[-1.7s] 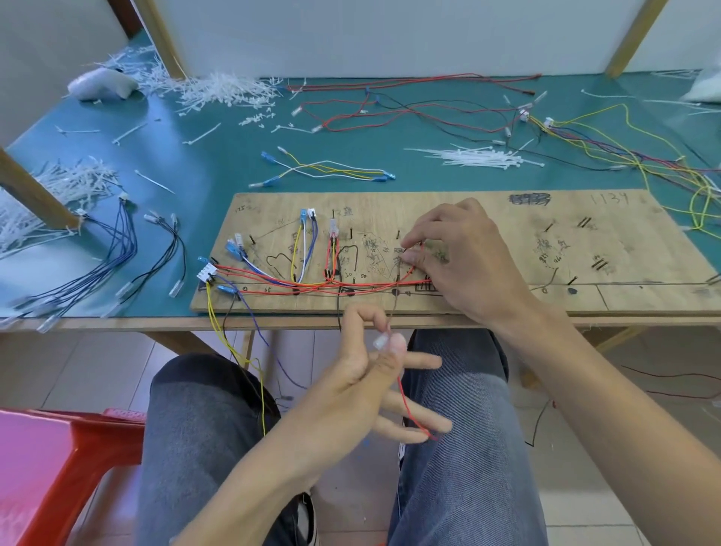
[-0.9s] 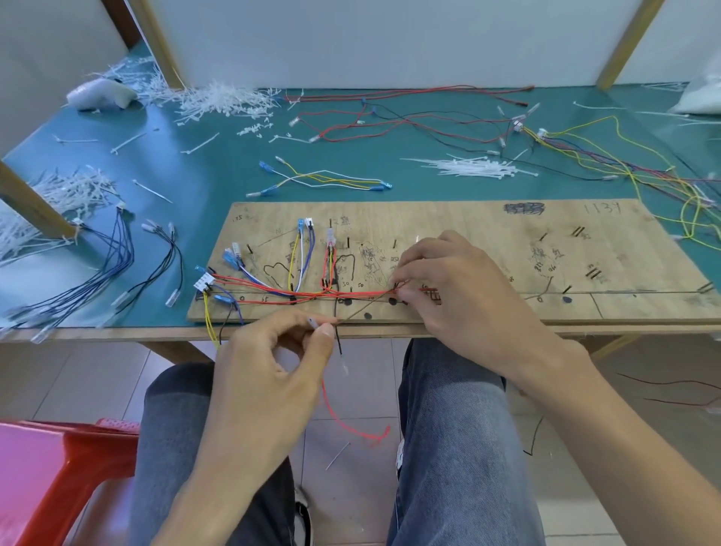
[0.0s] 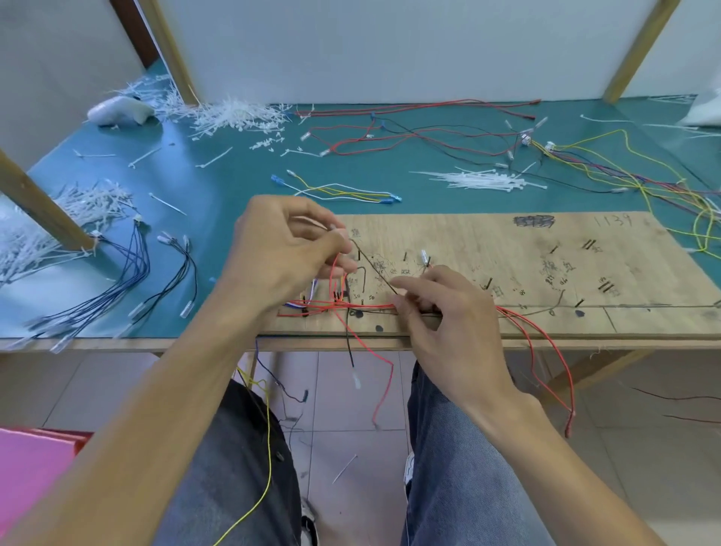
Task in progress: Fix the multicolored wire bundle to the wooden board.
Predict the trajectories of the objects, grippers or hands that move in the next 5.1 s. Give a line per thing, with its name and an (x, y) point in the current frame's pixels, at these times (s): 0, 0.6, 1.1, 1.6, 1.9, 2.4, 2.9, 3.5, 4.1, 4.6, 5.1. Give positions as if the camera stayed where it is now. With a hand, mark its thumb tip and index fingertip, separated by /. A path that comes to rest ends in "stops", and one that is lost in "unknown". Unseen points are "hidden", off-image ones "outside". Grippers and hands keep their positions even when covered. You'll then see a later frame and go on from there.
multicolored wire bundle: (340, 306) (346, 305) (347, 307) (350, 307) (355, 307) (361, 308) (385, 307) (342, 284) (341, 285) (343, 288) (338, 291)
left hand: (340, 241)/(340, 237) (369, 233)/(358, 236) (362, 248)/(349, 248) (359, 260)/(365, 258) (356, 262)/(357, 260) (353, 264)/(359, 258) (367, 291)/(380, 286) (383, 341)/(414, 289) (370, 353)/(394, 311) (396, 340)/(422, 281) (396, 343)/(419, 284)
right hand: (399, 297)/(396, 284) (360, 319)/(378, 323) (375, 321)/(380, 326) (390, 335)/(397, 343) (392, 332)/(401, 339) (394, 331)/(403, 339) (398, 332)/(407, 342) (438, 318)/(447, 326) (491, 290)/(503, 300) (502, 372)/(495, 331) (475, 306)/(474, 296)

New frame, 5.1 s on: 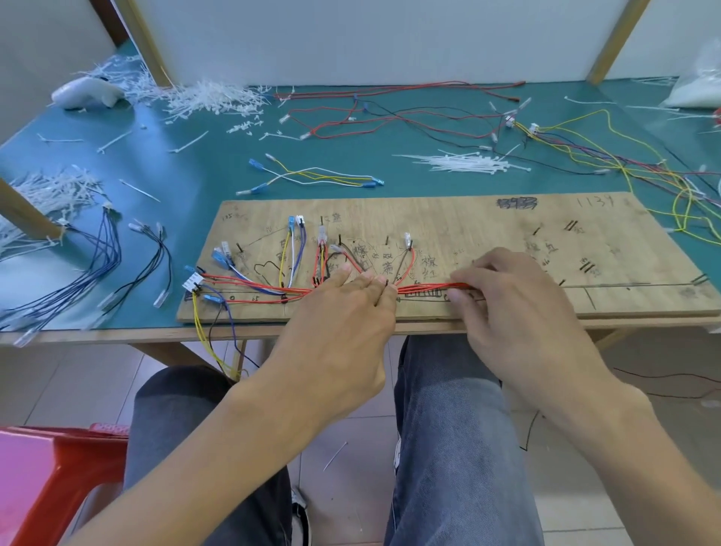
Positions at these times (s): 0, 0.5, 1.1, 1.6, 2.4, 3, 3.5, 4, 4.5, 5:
multicolored wire bundle: (319, 276) (319, 284) (317, 292) (318, 293) (310, 295) (313, 292) stops
left hand: (378, 327)/(401, 267) (362, 355)/(393, 277) (185, 339)/(222, 349) (240, 316)/(240, 324) (252, 313)/(271, 292) (263, 293)/(268, 279) (273, 312)/(284, 291) (251, 331)/(273, 288) (248, 344)/(275, 291) (267, 228)/(256, 223)
right hand: (457, 288)/(457, 279) (440, 327)/(470, 295) (374, 350)/(382, 317) (262, 398)/(272, 392) (370, 325)/(353, 314) (380, 290)/(367, 282) (365, 256)/(356, 255) (304, 198)/(306, 205) (299, 215)/(304, 216) (298, 211)/(306, 213)

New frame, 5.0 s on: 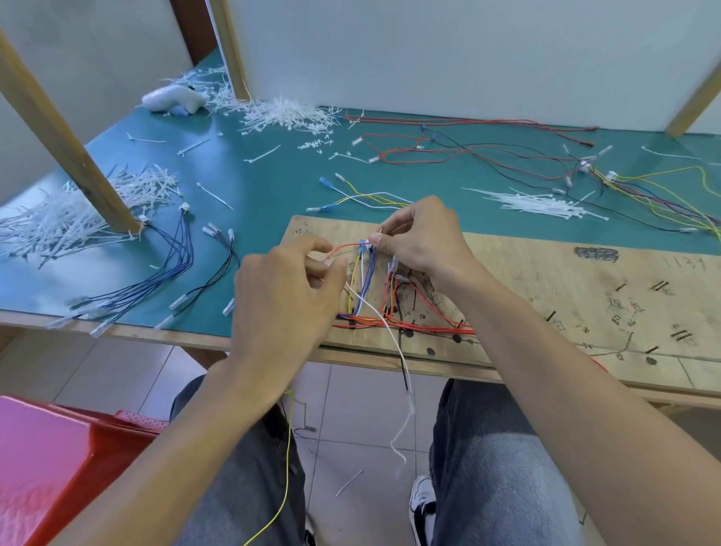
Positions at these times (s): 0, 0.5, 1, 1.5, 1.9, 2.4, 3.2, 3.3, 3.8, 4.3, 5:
multicolored wire bundle: (383, 321) (384, 323) (384, 322) (386, 322) (354, 304) (386, 322) (387, 324) (388, 326) (392, 325) (396, 323) (399, 323)
left hand: (349, 253)/(337, 246) (330, 254)/(329, 261) (309, 253)/(313, 256) (306, 264)/(313, 256) (305, 263)/(312, 261) (293, 253)/(314, 248) (300, 282)/(332, 266) (313, 317)/(339, 302) (315, 393)/(345, 327) (321, 381)/(348, 322) (322, 378)/(349, 322)
right hand: (368, 235)/(375, 237) (366, 240)/(373, 239) (366, 239)/(371, 238) (363, 234)/(382, 220) (364, 347)/(366, 343) (373, 408)/(379, 403) (382, 363)/(388, 377) (393, 364)/(393, 374) (482, 344)/(494, 359) (554, 330)/(552, 337) (559, 334)/(554, 333)

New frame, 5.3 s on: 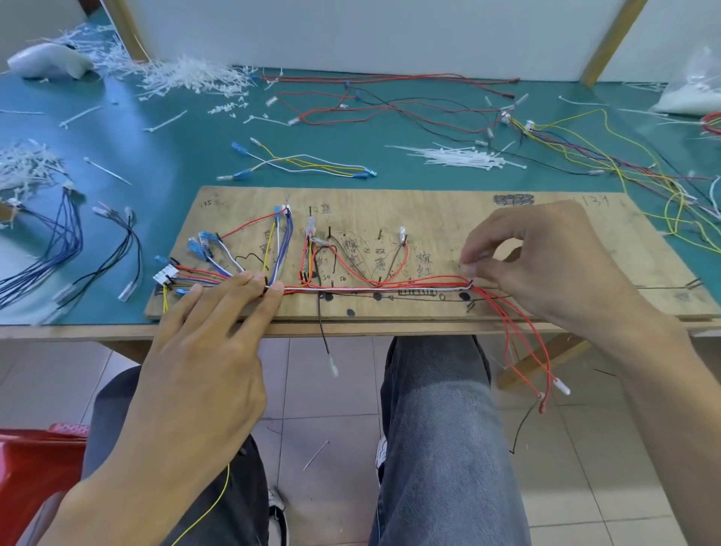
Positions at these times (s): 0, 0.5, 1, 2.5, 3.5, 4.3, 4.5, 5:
multicolored wire bundle: (315, 288) (313, 288) (314, 287) (304, 280) (303, 287) (301, 288) (300, 287) (295, 279)
left hand: (240, 357)/(266, 292) (245, 352)/(269, 287) (247, 350)/(271, 284) (355, 357)/(373, 293) (185, 353)/(180, 349) (147, 348)/(156, 345) (137, 345)/(155, 336) (102, 321)/(132, 319)
right hand: (471, 273)/(467, 270) (456, 270)/(464, 265) (482, 291)/(481, 270) (504, 299)/(480, 291) (322, 390)/(309, 387) (174, 371)/(177, 381) (179, 373)/(183, 392) (234, 315)/(209, 321)

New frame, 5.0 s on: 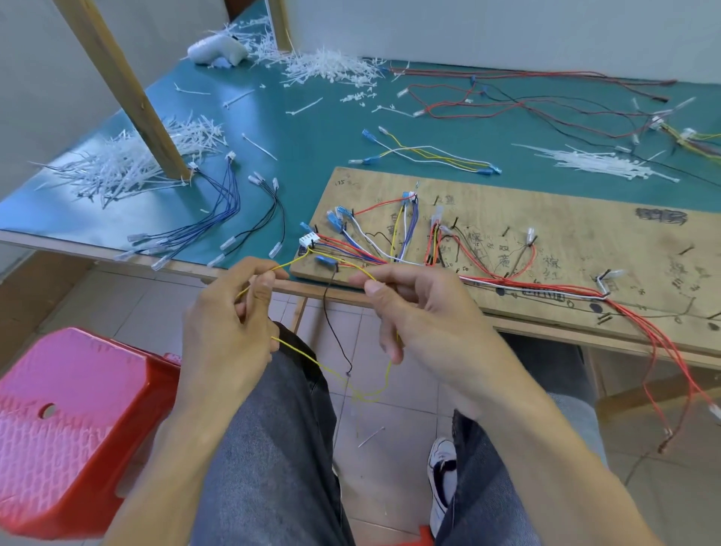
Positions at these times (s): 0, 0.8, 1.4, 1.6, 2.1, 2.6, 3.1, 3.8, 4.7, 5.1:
multicolored wire bundle: (428, 261) (404, 266) (430, 271) (434, 271) (436, 271) (438, 271) (437, 269) (424, 269) (423, 265) (424, 263)
left hand: (264, 270)/(282, 274) (303, 291)/(309, 294) (293, 282)/(314, 252) (287, 290)/(310, 253) (272, 310)/(312, 258) (282, 303)/(321, 241) (443, 358)/(490, 280) (454, 339)/(484, 281) (453, 335)/(497, 278) (462, 334)/(489, 289)
right hand: (374, 284)/(352, 286) (446, 285)/(422, 278) (428, 412)/(400, 378) (423, 423)/(396, 379) (440, 413)/(412, 374) (555, 381)/(532, 345) (622, 349)/(584, 316) (519, 229)/(527, 226) (550, 240)/(556, 238) (508, 217)/(512, 222)

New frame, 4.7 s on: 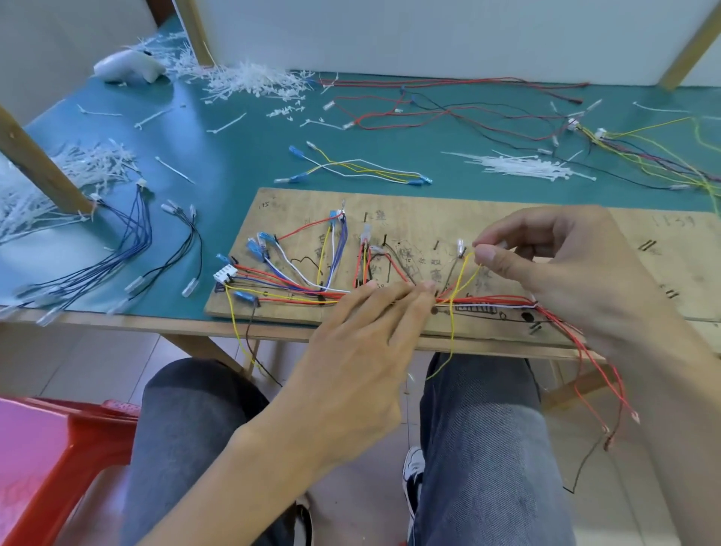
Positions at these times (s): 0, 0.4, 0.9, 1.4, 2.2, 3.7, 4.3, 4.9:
multicolored wire bundle: (349, 290) (353, 286) (337, 285) (412, 297) (435, 301) (449, 303) (454, 301) (447, 297)
left hand: (387, 362)/(428, 296) (394, 362)/(422, 308) (395, 348)/(434, 303) (390, 310)/(412, 280) (407, 311)/(426, 297) (401, 345)/(432, 300) (397, 349)/(430, 304) (407, 342)/(430, 309)
right hand: (474, 254)/(478, 251) (436, 230)/(440, 235) (421, 245)/(431, 246) (423, 251)/(422, 246) (440, 359)/(449, 355) (567, 465)/(567, 484) (513, 313)/(512, 290) (572, 214)/(564, 205)

